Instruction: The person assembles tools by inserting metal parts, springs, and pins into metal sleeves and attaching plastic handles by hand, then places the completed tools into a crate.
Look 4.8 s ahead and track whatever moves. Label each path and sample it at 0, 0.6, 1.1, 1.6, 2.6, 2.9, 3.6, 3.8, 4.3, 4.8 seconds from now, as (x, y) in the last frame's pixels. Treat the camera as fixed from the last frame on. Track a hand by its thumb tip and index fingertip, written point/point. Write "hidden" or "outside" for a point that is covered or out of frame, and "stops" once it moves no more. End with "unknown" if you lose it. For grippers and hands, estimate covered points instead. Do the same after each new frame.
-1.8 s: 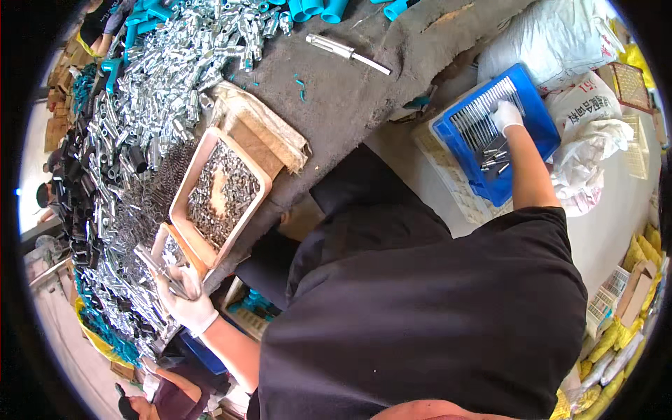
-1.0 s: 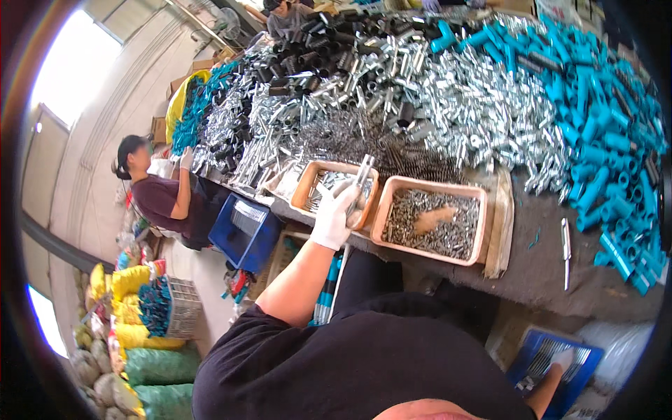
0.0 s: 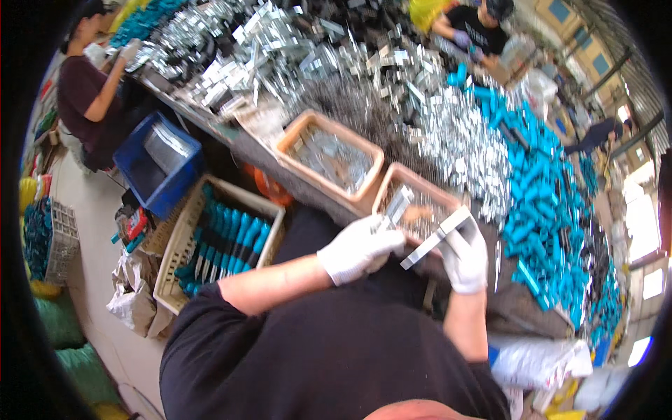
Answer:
slotted silver metal sleeve: (395, 210) (375, 214) (393, 237) (403, 246) (405, 260) (406, 264) (406, 251) (408, 254) (402, 230) (374, 144)
flat steel blade: (435, 237) (404, 230) (405, 259) (455, 236) hidden hidden hidden hidden hidden hidden
left hand: (402, 235)/(398, 244) (383, 243)/(377, 244) (394, 261)/(393, 257) (394, 249)/(398, 256) (394, 263)/(401, 267) (392, 267)/(399, 270) (399, 257)/(404, 259) (397, 258)/(404, 260) (389, 233)/(402, 237) (364, 153)/(375, 152)
right hand: (451, 231)/(451, 214) (402, 241)/(405, 218) (408, 262)/(413, 251) (484, 242)/(478, 233) (433, 265)/(431, 256) (434, 264)/(435, 254) (433, 236)/(413, 237) (431, 240)/(413, 239) (423, 216)/(407, 213) (411, 118)/(405, 112)

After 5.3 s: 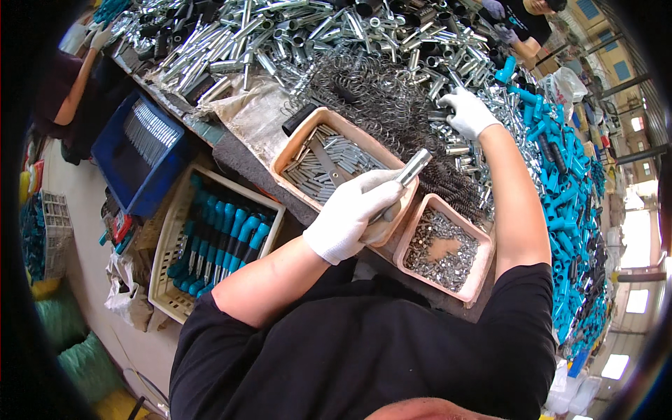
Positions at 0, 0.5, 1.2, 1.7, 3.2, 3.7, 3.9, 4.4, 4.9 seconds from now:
slotted silver metal sleeve: (410, 171) (409, 171) (423, 196) (421, 300) (437, 305) hidden hidden hidden hidden
teal slotted plastic tube housing: hidden hidden hidden hidden (498, 274) (455, 303) (449, 311) (441, 309) (432, 308)
black rubber grip sleeve: (439, 114) (479, 133) (471, 148) (465, 160) stops
left hand: (397, 184)/(408, 179) (396, 188)/(408, 180) (409, 213)/(420, 207) (422, 303)/(413, 304) (424, 313)/(425, 310) (417, 314)/(419, 305) (417, 319)/(420, 316) (408, 309)/(402, 324) (401, 308)/(401, 316)
right hand: (452, 117)/(444, 106) (473, 142)/(471, 121) (506, 156)/(505, 135) (444, 296)/(447, 281) (509, 273)/(523, 256) (463, 296)/(470, 286) (462, 296)/(460, 297) (458, 289)/(456, 294) (450, 289)/(447, 296)

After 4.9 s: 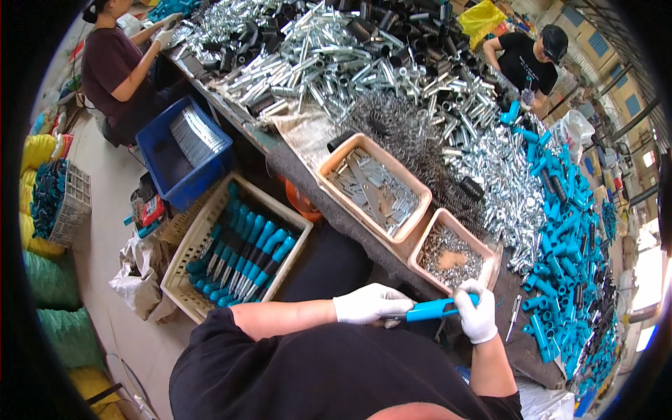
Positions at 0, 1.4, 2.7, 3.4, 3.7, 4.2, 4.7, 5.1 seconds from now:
teal slotted plastic tube housing: (441, 308) (380, 260) (386, 249) (404, 266) (405, 276) (417, 278) (422, 282) (423, 281)
left hand: (413, 303)/(412, 316) (373, 260)/(384, 261) (383, 258)/(389, 249) (396, 279)/(401, 264) (394, 291)/(400, 273) (396, 290)/(392, 305) (403, 293)/(401, 305) (404, 294)/(405, 305)
right hand: (458, 291)/(455, 298) (424, 215)/(419, 206) (405, 253)/(403, 244) (407, 278)/(421, 259) (403, 293)/(430, 248) (417, 287)/(440, 251) (423, 289)/(441, 255) (425, 287)/(441, 246)

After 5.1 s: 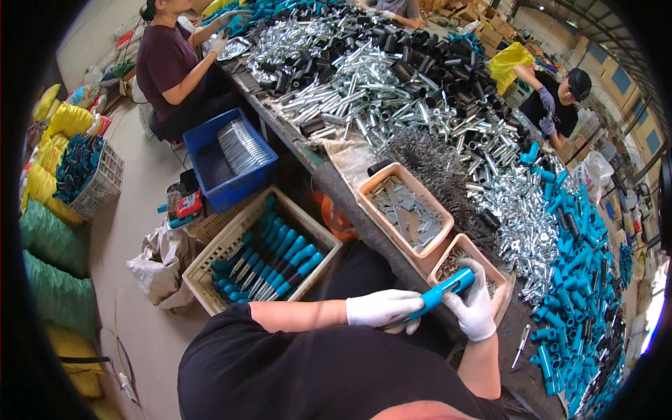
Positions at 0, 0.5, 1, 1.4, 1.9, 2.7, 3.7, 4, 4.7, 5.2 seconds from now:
flat steel blade: hidden hidden (369, 265) (372, 274) (379, 294) hidden hidden hidden hidden hidden
teal slotted plastic tube housing: (440, 293) (396, 261) (377, 214) (385, 220) (396, 237) (406, 262) (414, 265) (431, 269) (448, 289) (447, 302)
left hand: (422, 302)/(422, 315) (392, 272)/(398, 286) (388, 230)/(386, 241) (390, 236)/(393, 239) (398, 253)/(397, 253) (410, 274)/(407, 276) (417, 279)/(413, 282) (422, 285)/(424, 284) (436, 309)/(434, 290) (434, 322)/(436, 299)
right hand: (441, 298)/(458, 264) (438, 250)/(439, 227) (412, 207)/(410, 204) (414, 202)/(411, 195) (444, 233)/(443, 223) (462, 282)/(460, 277) (454, 276)/(457, 276) (475, 273)/(480, 270) (442, 306)/(449, 298) (439, 316)/(450, 314)

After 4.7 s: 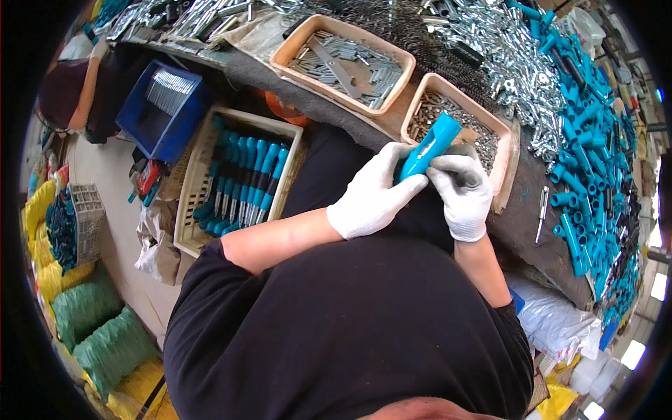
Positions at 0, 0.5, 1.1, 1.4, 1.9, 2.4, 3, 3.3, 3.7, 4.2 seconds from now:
flat steel blade: hidden hidden hidden hidden hidden (369, 207) (374, 207) (375, 203) (377, 198) (379, 192)
teal slotted plastic tube housing: (428, 150) (432, 168) (433, 171) (435, 187) (417, 163) (411, 157) (413, 144) (421, 155) (425, 174) (359, 117)
small silver screw: hidden (433, 183) (433, 184) (433, 184) (422, 173) hidden hidden hidden hidden hidden
left hand: (420, 182)/(412, 155) (422, 200)/(417, 167) (423, 200)/(420, 171) (427, 200)/(432, 188) (407, 184)/(411, 162) (400, 165)/(413, 152) (406, 160)/(418, 146) (412, 178)/(417, 148) (419, 194)/(426, 174) (371, 132)/(375, 110)
right hand: (427, 175)/(432, 164) (427, 190)/(441, 184) (429, 186)/(443, 162) (465, 171)/(463, 140) (493, 133)/(492, 128) (473, 129)/(475, 129) (424, 160)/(425, 150) (421, 178)/(432, 159) (425, 205)/(405, 174) (381, 187)/(370, 170)

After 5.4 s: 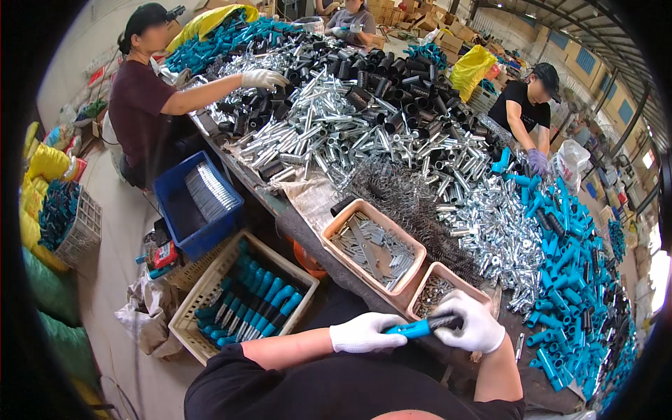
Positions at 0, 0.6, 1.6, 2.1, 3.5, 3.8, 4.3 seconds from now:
teal slotted plastic tube housing: (414, 330) (391, 358) (405, 313) (397, 342) (431, 337) (441, 329) (430, 355)
black rubber grip sleeve: (444, 321) (400, 355) (407, 311) (397, 339) (431, 339) (445, 331) (436, 354)
dark coil spring: hidden hidden hidden hidden (452, 334) (464, 326) (463, 352)
teal and black pistol-grip handle: hidden hidden hidden hidden (563, 221) (573, 254) (522, 340)
left hand: (407, 341)/(408, 334) (403, 377)/(411, 351) (415, 327)/(409, 318) (407, 361)/(405, 350) (441, 357)/(439, 344) (453, 348)/(449, 331) (439, 376)/(439, 360)
right hand: (438, 329)/(436, 316) (402, 351)/(407, 350) (476, 265)/(480, 254) (434, 337)/(438, 332) (554, 235)/(561, 227) (581, 272)/(590, 252) (532, 358)/(540, 333)

